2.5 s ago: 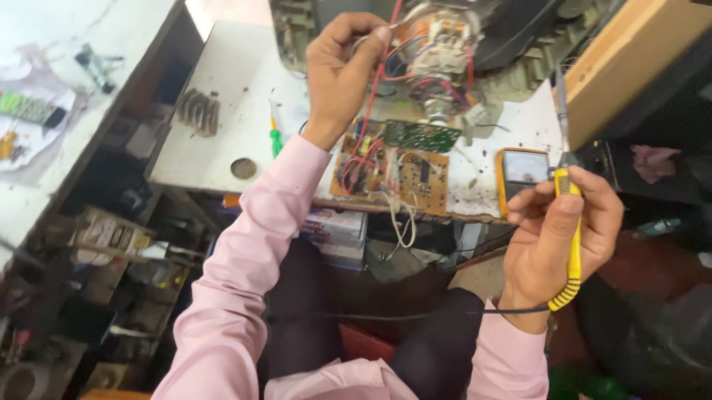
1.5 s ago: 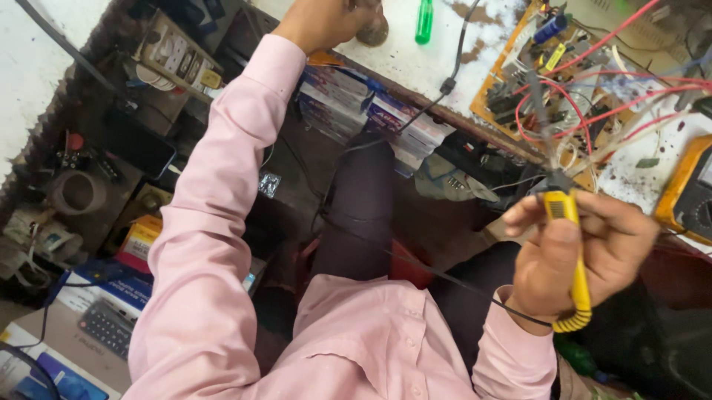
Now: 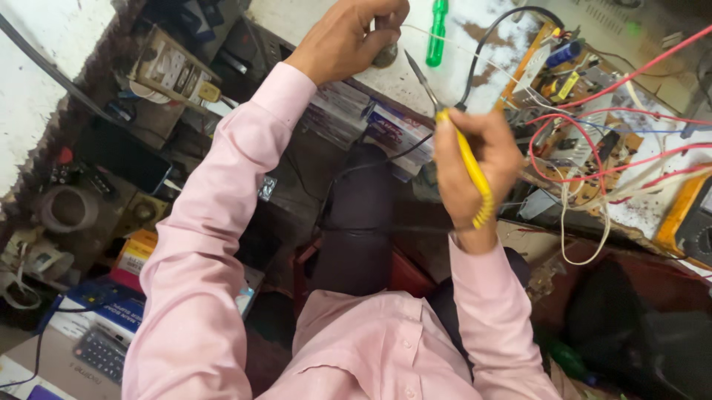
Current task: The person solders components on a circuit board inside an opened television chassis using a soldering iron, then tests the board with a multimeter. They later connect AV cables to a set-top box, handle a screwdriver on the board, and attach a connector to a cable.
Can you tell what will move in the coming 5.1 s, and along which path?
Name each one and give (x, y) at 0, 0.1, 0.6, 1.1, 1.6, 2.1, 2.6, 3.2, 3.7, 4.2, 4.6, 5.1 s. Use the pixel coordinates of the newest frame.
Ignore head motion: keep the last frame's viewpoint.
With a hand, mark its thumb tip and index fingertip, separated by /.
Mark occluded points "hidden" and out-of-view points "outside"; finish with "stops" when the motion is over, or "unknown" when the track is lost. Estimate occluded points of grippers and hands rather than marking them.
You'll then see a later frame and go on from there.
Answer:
yellow soldering iron: (452, 129) (477, 166) outside outside outside outside outside outside outside outside outside outside
thin white wire: (473, 53) (517, 60) outside hidden hidden hidden hidden hidden hidden hidden hidden hidden
left hand: (395, 40)/(394, 24) (409, 47)/(413, 32) outside outside outside outside outside outside outside outside outside outside
right hand: (446, 124)/(452, 121) (479, 171)/(487, 166) outside outside outside outside outside outside outside outside outside outside

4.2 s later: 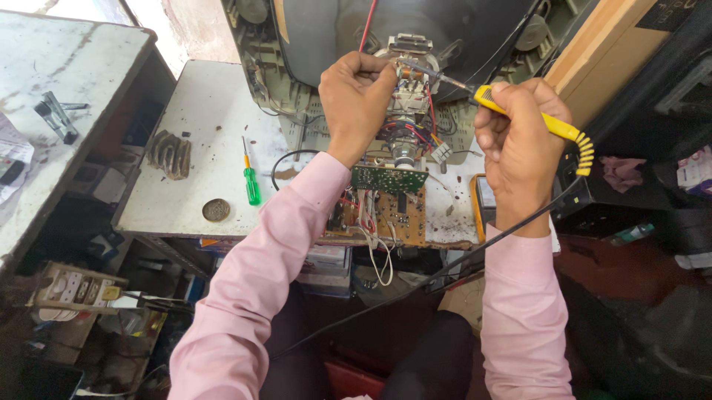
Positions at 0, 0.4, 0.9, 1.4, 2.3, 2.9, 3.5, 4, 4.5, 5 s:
yellow soldering iron: (489, 97) (523, 114) (569, 150) (594, 184) (566, 178) (566, 178) (508, 116) (485, 100) (486, 102) (476, 102)
right hand: (506, 89)/(506, 105) (544, 105)/(541, 123) (598, 148)/(589, 156) (625, 186)/(613, 194) (596, 176)/(587, 180) (593, 179)/(585, 182) (527, 109)/(524, 118) (503, 89)/(502, 102) (500, 90)/(501, 103) (492, 89)/(491, 109)

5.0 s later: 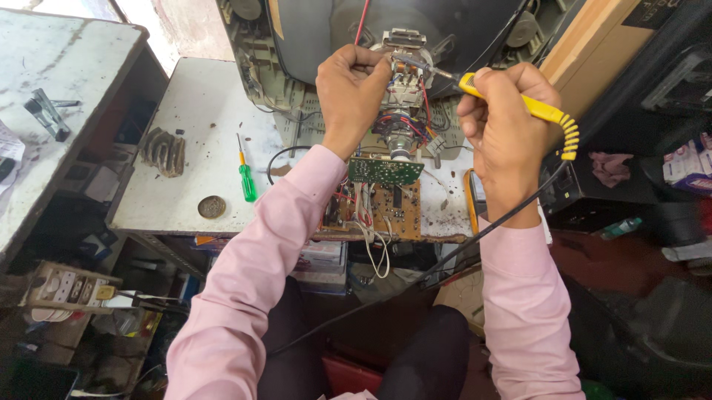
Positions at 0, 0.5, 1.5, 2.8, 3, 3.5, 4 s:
yellow soldering iron: (473, 84) (473, 86) (474, 87) (558, 163) (558, 163) (560, 166) (563, 170)
right hand: (488, 71)/(487, 91) (488, 75)/(487, 91) (490, 74)/(491, 93) (584, 160)/(572, 165) (583, 161)/(571, 166) (586, 163)/(576, 168) (588, 168)/(582, 173)

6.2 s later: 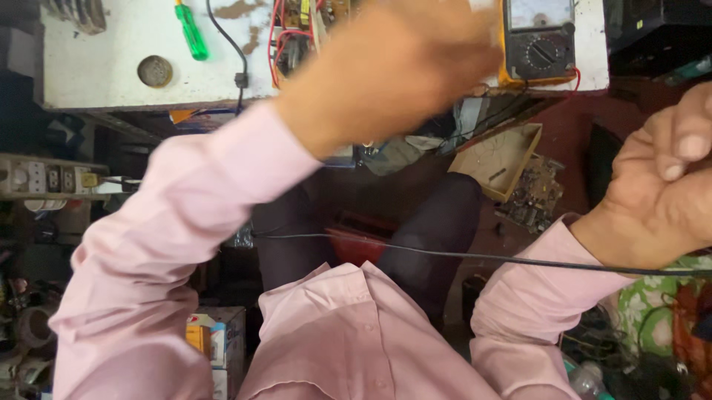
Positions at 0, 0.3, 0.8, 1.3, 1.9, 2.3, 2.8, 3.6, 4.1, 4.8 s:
left hand: (432, 75)/(440, 68) (416, 93)/(412, 92) outside unknown
right hand: outside/(693, 132) outside outside outside outside outside outside outside outside outside

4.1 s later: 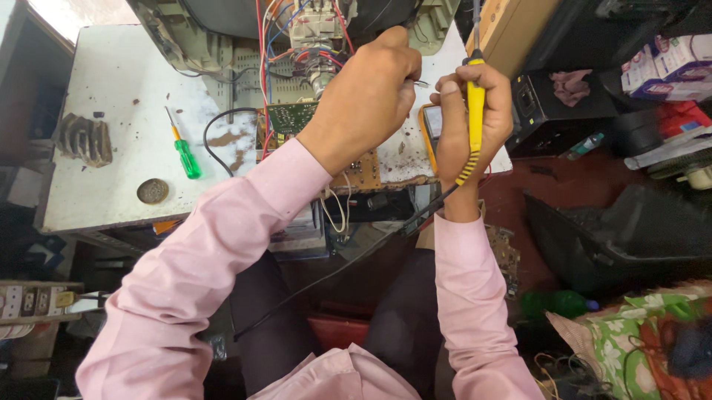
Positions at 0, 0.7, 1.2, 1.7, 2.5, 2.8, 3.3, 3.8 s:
yellow soldering iron: (476, 73) (464, 66) hidden hidden (380, 13) (360, 11) (360, 24) (368, 8)
small round flux tin: (152, 191) (152, 191) (152, 191) (144, 178) (254, 34) (282, 34) (280, 33) (274, 29)
thin black wire: (422, 83) hidden hidden hidden (329, 30) (323, 35) stops
left hand: (407, 82)/(411, 78) (458, 55)/(444, 23) (320, 51)/(327, 56) (165, 184)/(126, 165) (298, 45)/outside (317, 50)/outside (314, 55)/outside (313, 55)/outside
right hand: (451, 84)/(462, 75) (397, 54)/(400, 39) (384, 67)/(384, 59) (391, 64)/(392, 57) (346, 33)/(371, 21) (330, 32)/(343, 17) (332, 32)/(344, 14) (336, 26)/(355, 8)

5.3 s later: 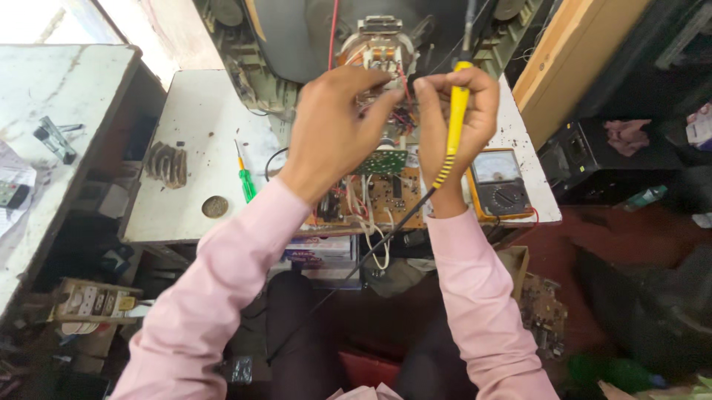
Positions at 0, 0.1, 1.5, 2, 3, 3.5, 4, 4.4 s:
yellow soldering iron: (462, 76) (465, 74) (527, 134) (525, 141) (529, 180) (525, 188) (522, 166) (501, 142)
thin black wire: (409, 91) (427, 85) (473, 101) (482, 99) (463, 88) (447, 86) (443, 83) (441, 83)
left hand: (391, 93)/(383, 78) (424, 78)/(417, 66) (418, 57)/(414, 58) (429, 55)/(426, 52) (459, 59)/(464, 63) (419, 24)/(422, 32) (414, 29)/(416, 32) (410, 28)/(415, 33)
right hand: (423, 84)/(454, 77) (428, 82)/(458, 74) (507, 136)/(520, 138) (504, 143)/(515, 144) (513, 180)/(523, 182) (509, 190)/(519, 191) (525, 182)/(518, 170) (506, 145)/(510, 135)

